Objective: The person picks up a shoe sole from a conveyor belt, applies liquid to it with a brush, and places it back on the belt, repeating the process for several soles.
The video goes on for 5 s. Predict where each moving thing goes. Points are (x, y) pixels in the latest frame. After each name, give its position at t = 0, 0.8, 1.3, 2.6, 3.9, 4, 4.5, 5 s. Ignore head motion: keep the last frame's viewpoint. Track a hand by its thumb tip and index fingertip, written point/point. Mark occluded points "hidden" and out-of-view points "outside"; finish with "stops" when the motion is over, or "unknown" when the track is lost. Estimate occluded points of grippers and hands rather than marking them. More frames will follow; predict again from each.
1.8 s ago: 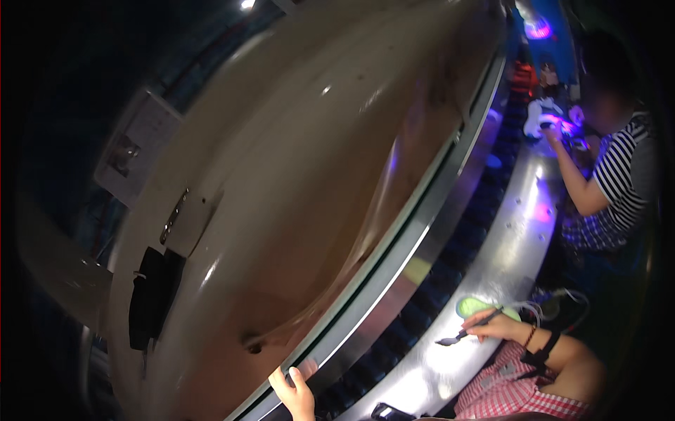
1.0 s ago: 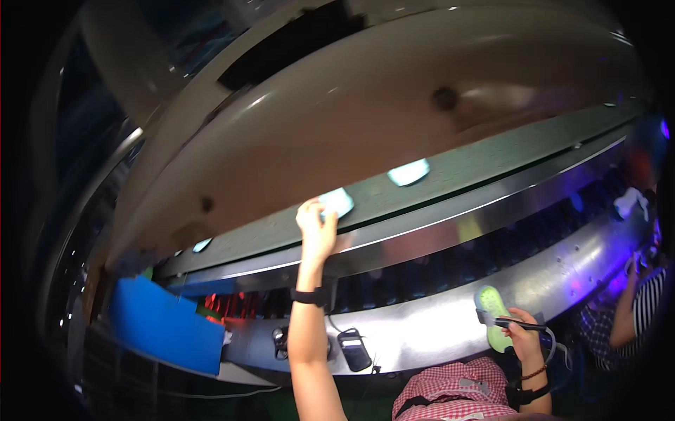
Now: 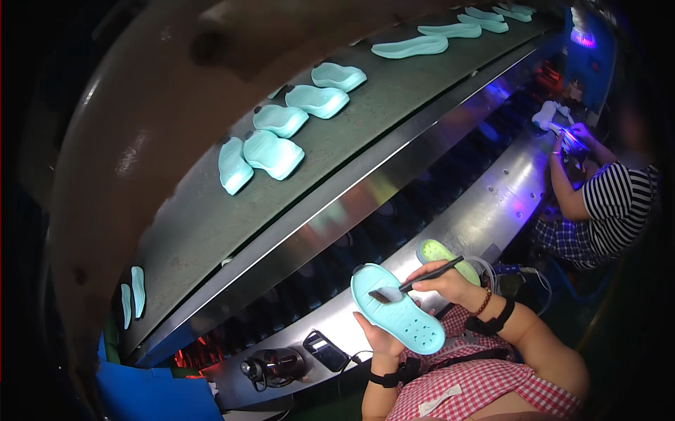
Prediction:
black-handled brush with tube: (416, 281) (438, 315) (430, 321) (446, 306) (447, 289) (437, 308) (454, 323) (455, 309)
light turquoise shoe sole: (397, 309) (381, 322) (374, 320) (386, 287) (401, 314) (395, 310) (381, 308) (376, 304)
left hand: (349, 315)/(388, 286) (340, 331)/(370, 301) (337, 331)/(364, 298) (363, 319)/(386, 298) (352, 322)/(385, 288) (353, 321)/(384, 287) (344, 320)/(368, 282) (335, 319)/(359, 280)
right hand: (416, 288)/(407, 280) (427, 330)/(417, 324) (421, 334)/(410, 329) (441, 322)/(427, 317) (439, 306)/(430, 297) (437, 317)/(429, 310) (445, 329)/(433, 324) (454, 322)/(441, 319)

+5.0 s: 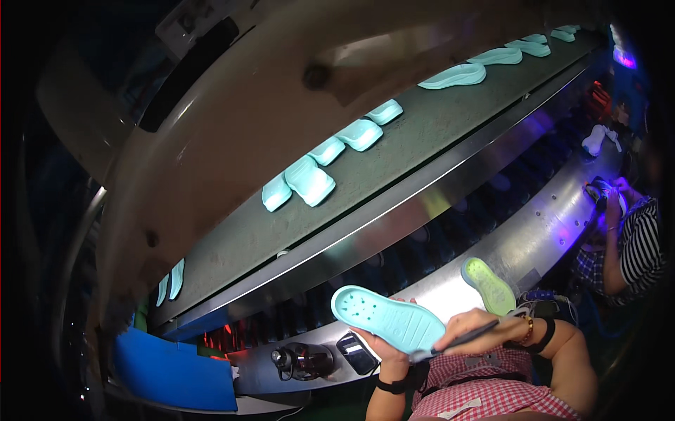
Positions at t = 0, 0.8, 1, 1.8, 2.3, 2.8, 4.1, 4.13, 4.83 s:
black-handled brush with tube: (456, 341) (462, 314) (465, 318) (459, 321) (463, 338) (485, 314) (500, 275) stops
light turquoise shoe sole: (389, 321) (383, 307) (384, 314) (391, 281) (450, 305) (443, 308) (199, 270) stops
left hand: (349, 328)/(378, 297) (339, 323)/(371, 288) (340, 324)/(373, 289) (369, 316)/(392, 287) (418, 310)/(436, 306) (417, 314)/(431, 312) (222, 263)/(225, 256) (235, 255)/(234, 248) (308, 183)/(285, 177)
right hand: (451, 353)/(440, 347) (459, 330)/(449, 322) (459, 332)/(450, 326) (453, 331)/(442, 323) (485, 341)/(467, 343) (499, 317)/(482, 316) (506, 273)/(501, 269) (505, 274)/(501, 271) (501, 278)/(497, 274)

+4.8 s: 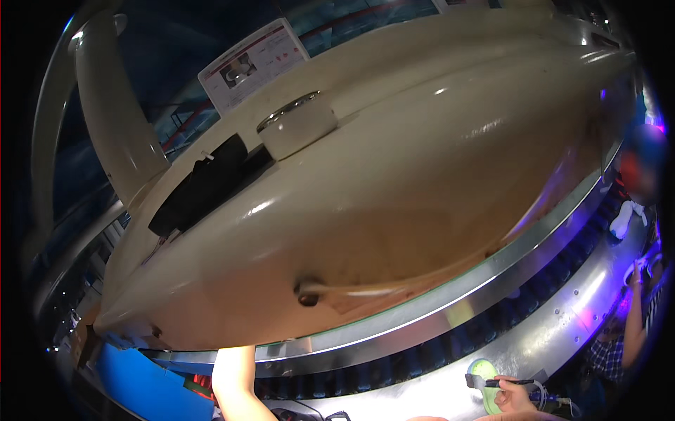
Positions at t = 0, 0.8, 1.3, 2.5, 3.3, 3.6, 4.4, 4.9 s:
black-handled brush with tube: (498, 383) (499, 382) (487, 381) (438, 389) (445, 418) outside (464, 420) outside
light turquoise shoe sole: hidden hidden (341, 391) (431, 420) outside outside (399, 410) (455, 416)
left hand: (317, 277)/(297, 263) (336, 274)/(324, 264) (332, 384)/(313, 367) (393, 411)/(423, 395) (375, 417)/(408, 396) outside/(385, 396) outside/(398, 398) (423, 417)/(446, 414)
right hand: (501, 383)/(499, 378) (502, 383)/(498, 378) (485, 385)/(482, 378) (429, 400)/(426, 392) outside outside outside outside

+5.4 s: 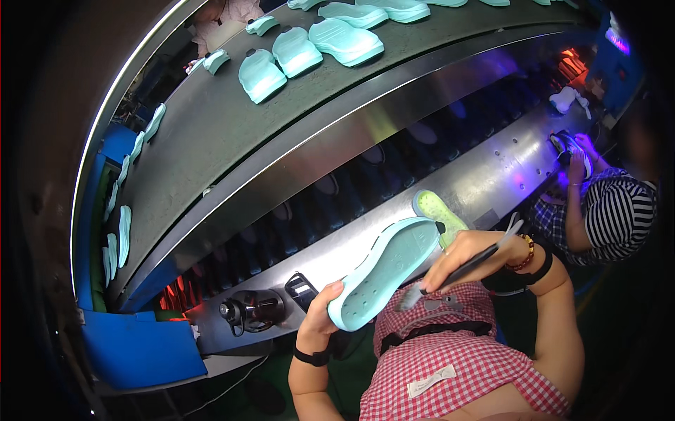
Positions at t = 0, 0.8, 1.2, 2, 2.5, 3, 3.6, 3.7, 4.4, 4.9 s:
black-handled brush with tube: (451, 277) (431, 304) (437, 273) (427, 287) (449, 305) (459, 285) (478, 246) (452, 255) (466, 211) (476, 203)
light turquoise shoe sole: (385, 274) (350, 276) (344, 283) (347, 238) (356, 228) (431, 259) (412, 254) (415, 242) (157, 225) (126, 219)
left hand: (338, 287)/(368, 278) (297, 282)/(333, 242) (285, 294)/(315, 246) (325, 284)/(349, 243) (329, 271)/(367, 234) (400, 263)/(414, 258) (388, 263)/(402, 252) (385, 258)/(404, 246) (147, 280)/(154, 239) (271, 77)/(246, 65)
right hand: (444, 286)/(429, 281) (424, 311)/(413, 304) (423, 300)/(410, 290) (420, 302)/(407, 294) (445, 319)/(432, 314) (470, 289)/(451, 291) (476, 265)/(459, 260) (454, 264)/(439, 255) (477, 211)/(466, 203) (477, 209)/(469, 194)

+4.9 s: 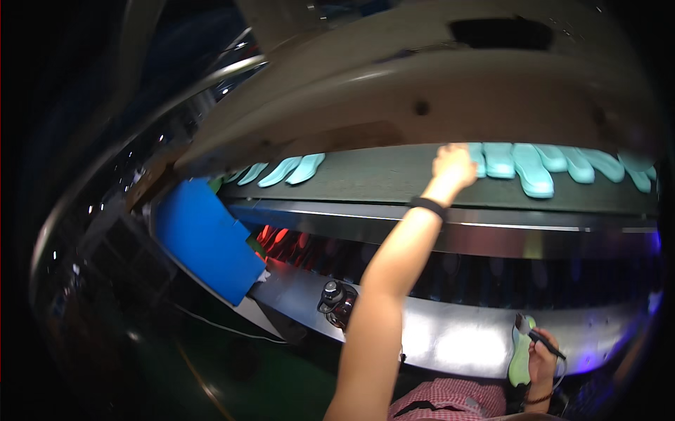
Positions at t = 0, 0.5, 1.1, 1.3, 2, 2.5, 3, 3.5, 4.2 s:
black-handled brush with tube: (539, 339) (549, 341) (502, 334) (502, 319) (502, 353) (500, 372) (506, 349) (518, 372) (530, 371)
light turquoise shoe sole: (472, 160) (448, 199) (459, 344) (470, 350) (454, 344) (428, 325) (455, 306) (488, 346) (464, 351)
left hand: (474, 166)/(461, 145) (448, 212)/(438, 205) (435, 322)/(474, 323) (453, 324)/(490, 323) (435, 320)/(468, 313) (401, 312)/(441, 294) (430, 317)/(464, 306) (469, 333)/(485, 338) (435, 331)/(456, 342)
right hand: (536, 343)/(539, 330) (546, 344)/(549, 334) (498, 340)/(496, 332) (493, 322)/(493, 314) (487, 358)/(485, 347) (490, 378)/(486, 368) (499, 358)/(495, 349) (506, 379)/(500, 368) (521, 382)/(517, 371)

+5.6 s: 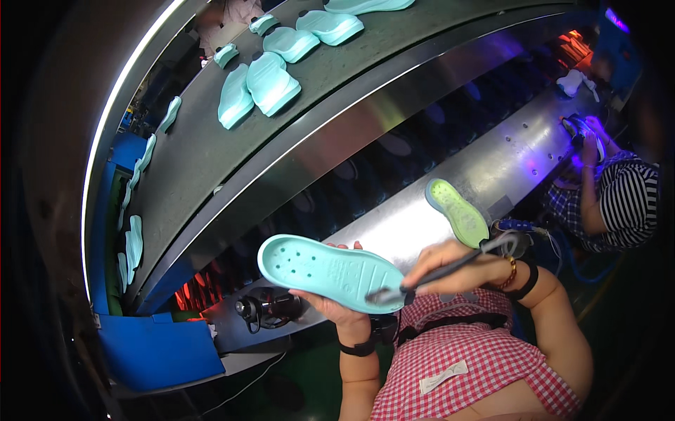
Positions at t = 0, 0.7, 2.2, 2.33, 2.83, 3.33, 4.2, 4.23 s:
black-handled brush with tube: (427, 277) (424, 286) (445, 268) (438, 232) (454, 219) (452, 213) (474, 210) (472, 213)
light turquoise shoe sole: (332, 274) (329, 249) (404, 257) (400, 251) (200, 245) (139, 221) stops
light turquoise shoe sole: (235, 96) (235, 96) (235, 96) (235, 96) (235, 96) (235, 96) (305, 259) (325, 281)
left hand: (286, 292)/(310, 248) (311, 287)/(329, 247) (376, 271)/(397, 256) (374, 269)/(396, 256) (182, 285)/(199, 246) (253, 142)/(211, 131) (302, 296)/(322, 255) (301, 312)/(337, 262)
right hand: (424, 298)/(409, 289) (419, 306)/(405, 295) (447, 279)/(429, 272) (437, 243)/(424, 237) (464, 217)/(451, 214) (457, 209)/(448, 207) (476, 217)/(467, 201) (478, 221)/(469, 206)

